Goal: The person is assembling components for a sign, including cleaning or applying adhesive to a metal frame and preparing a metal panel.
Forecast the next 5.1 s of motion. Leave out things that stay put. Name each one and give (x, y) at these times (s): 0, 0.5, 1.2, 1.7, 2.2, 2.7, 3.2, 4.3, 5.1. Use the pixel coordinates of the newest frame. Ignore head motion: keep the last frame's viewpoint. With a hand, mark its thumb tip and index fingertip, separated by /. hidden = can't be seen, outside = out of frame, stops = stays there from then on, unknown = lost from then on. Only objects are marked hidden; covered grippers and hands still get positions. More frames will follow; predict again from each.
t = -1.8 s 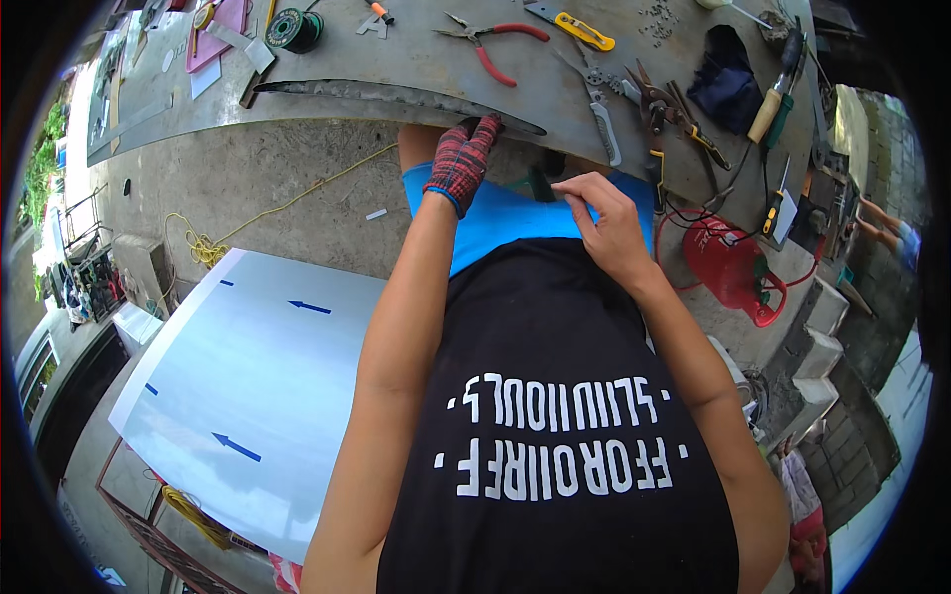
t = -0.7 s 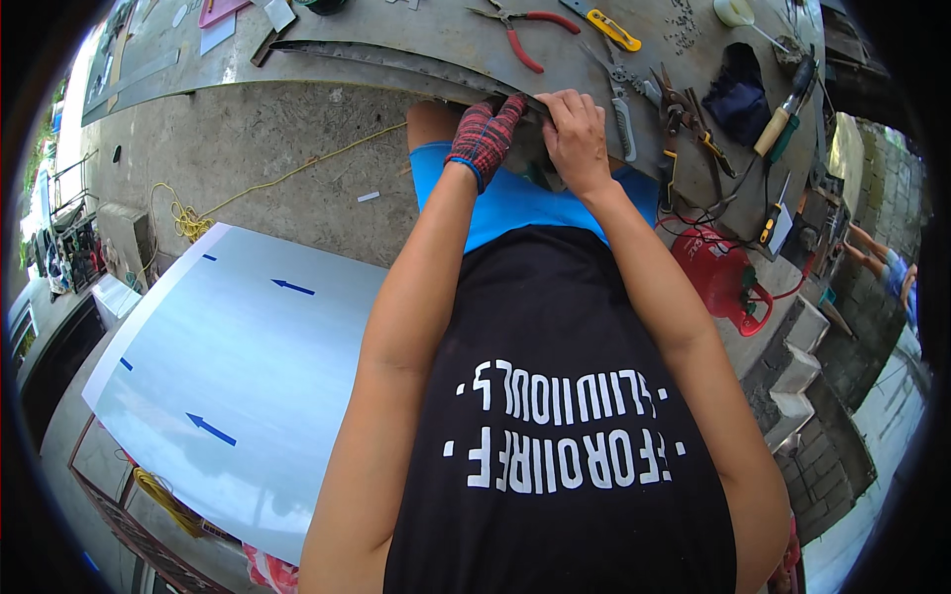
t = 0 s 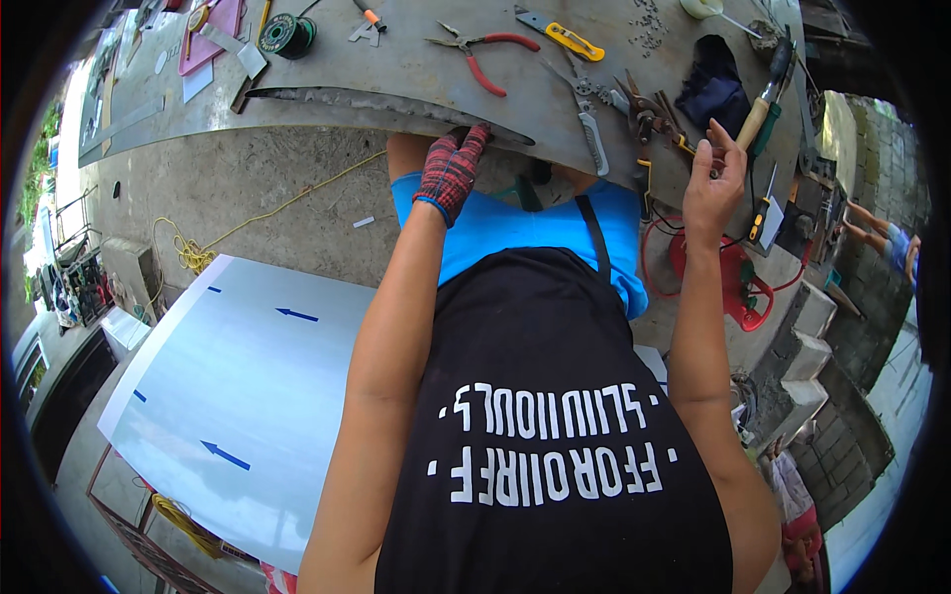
left hand: (481, 135)/(480, 137) (457, 132)/(466, 149) (465, 130)/(474, 144) (462, 131)/(470, 146) (465, 133)/(473, 146) (464, 132)/(475, 144) (473, 130)/(481, 141) (480, 136)/(485, 145) (482, 133)/(488, 141)
right hand: (704, 141)/(711, 122) (723, 163)/(730, 148) (696, 144)/(698, 128) (658, 73)/(659, 68) (648, 61)/(642, 56) (662, 49)/(653, 44) (645, 46)/(648, 44) (616, 104)/(612, 92) (534, 147)/(531, 138)

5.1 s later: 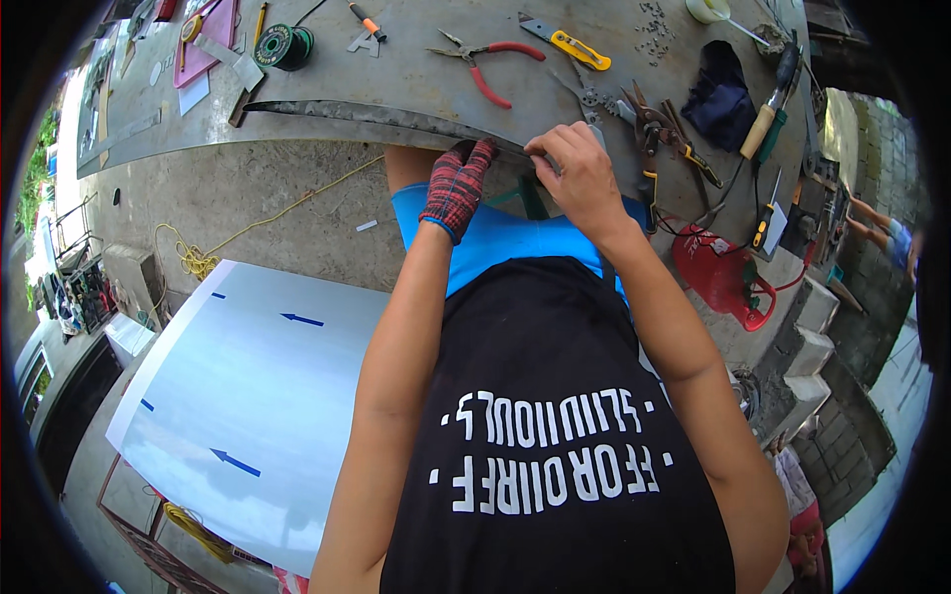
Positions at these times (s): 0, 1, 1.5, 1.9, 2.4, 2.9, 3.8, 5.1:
thin metal flux applicator stick: (746, 31) (746, 31) (746, 31) (732, 25) (734, 19) (742, 76) (534, 146) (533, 150)
right hand: (540, 160)/(536, 151) (578, 139)/(579, 128) (745, 58)/(746, 59) (742, 22)/(736, 28) (730, 12)/(728, 17) (737, 73)/(725, 61) (556, 166)/(548, 149) (557, 177)/(551, 157)

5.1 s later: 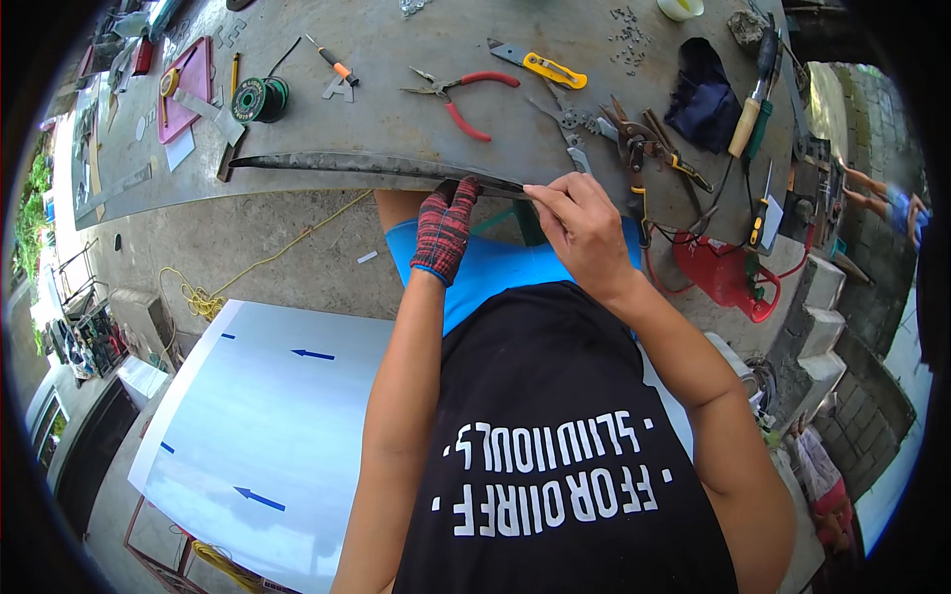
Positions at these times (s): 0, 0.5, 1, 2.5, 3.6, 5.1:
green-handled soldering iron: (765, 108) (765, 108) (765, 108) (840, 154) (619, 222) (579, 215)
thin metal flux applicator stick: (514, 187) (527, 189) (731, 13) (720, 23) stops
right hand: (542, 208)/(534, 189) (557, 209)/(548, 191) (742, 13)/(742, 14) (837, 187)/(842, 172) (688, 256)/(667, 214) (647, 257)/(637, 223)

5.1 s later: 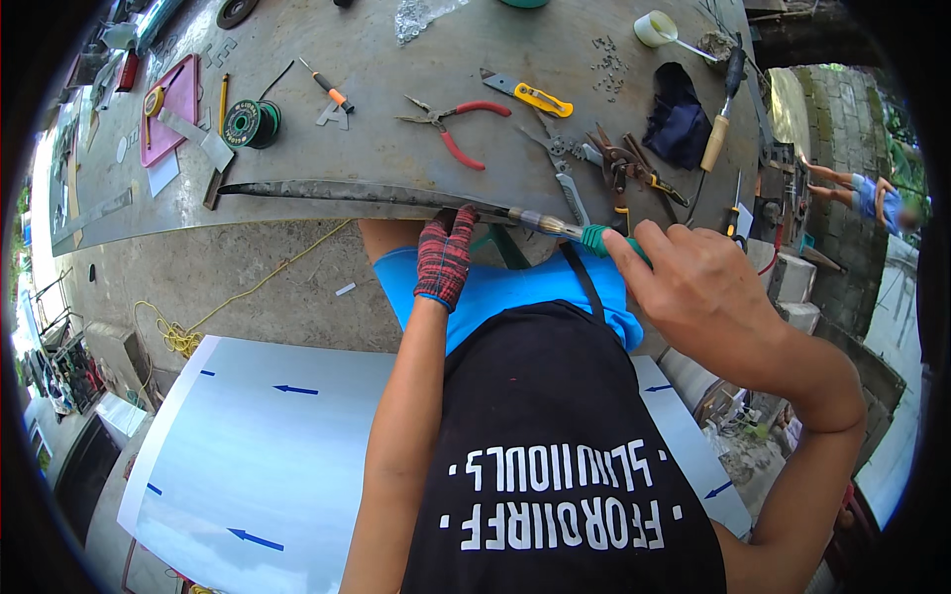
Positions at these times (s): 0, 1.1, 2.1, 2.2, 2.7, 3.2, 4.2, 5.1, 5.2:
right hand: (647, 271)/(636, 242) (654, 268)/(638, 244) (651, 260)/(639, 240) (651, 260)/(640, 238) (650, 258)/(638, 236) (654, 260)/(625, 228) (648, 255)/(658, 252) (656, 267)/(628, 234) (652, 260)/(634, 234)

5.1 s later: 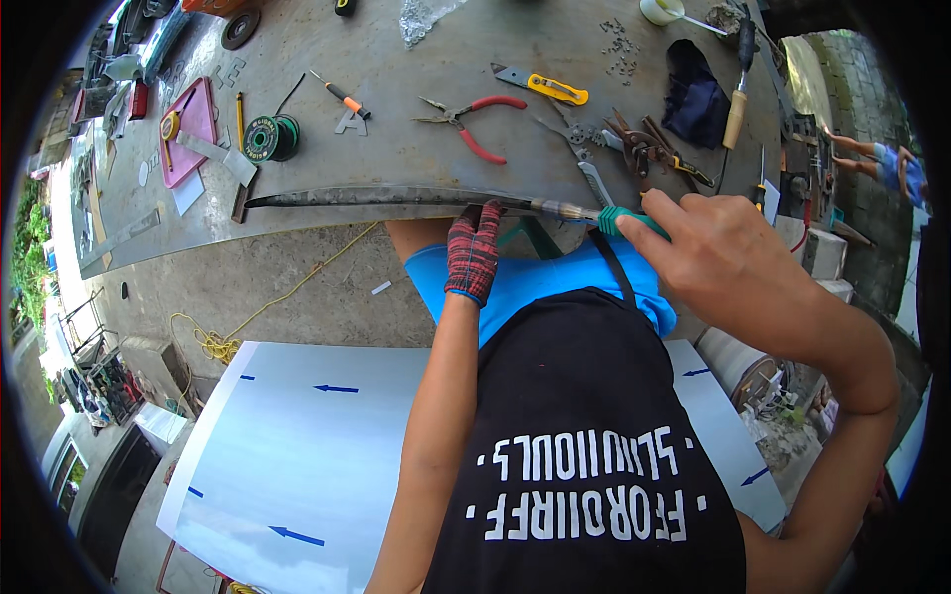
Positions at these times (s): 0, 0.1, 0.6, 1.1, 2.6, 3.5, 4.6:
green-handled soldering iron: (609, 220) (611, 215) (614, 208) (609, 207) (602, 205) (600, 211) (681, 196)
right hand: (680, 254)/(650, 222) (675, 247)/(656, 221) (675, 242)/(665, 226) (670, 240)/(672, 236) (669, 238)/(668, 231) (680, 252)/(635, 214) (743, 246)/(717, 198)

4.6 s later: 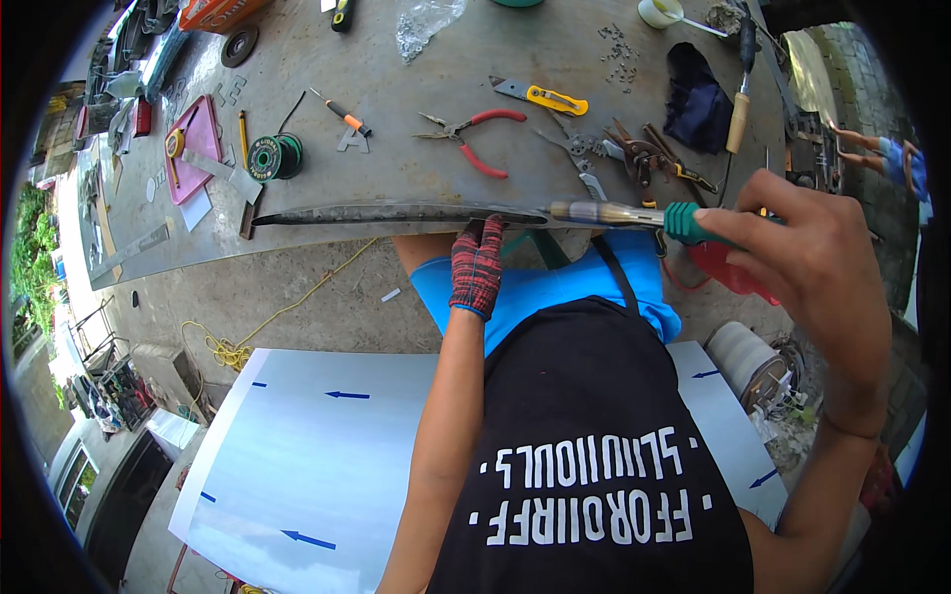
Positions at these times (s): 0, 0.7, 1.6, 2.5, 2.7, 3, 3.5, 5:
green-handled soldering iron: (679, 221) (815, 137) (753, 94) (764, 106) stops
left hand: (493, 220)/(500, 225) (478, 217)/(486, 226) (489, 209)/(499, 214) (488, 218)/(494, 219) (495, 215)/(498, 213) (499, 225)/(491, 219) (485, 209)/(495, 191) (480, 213)/(491, 200)
right hand: (745, 265)/(719, 217) (809, 162)/(814, 152) (749, 109)/(754, 104) (534, 233)/(527, 198) (527, 225)/(519, 201) (532, 220)/(520, 199) (528, 221)/(519, 189) (608, 283)/(605, 268)

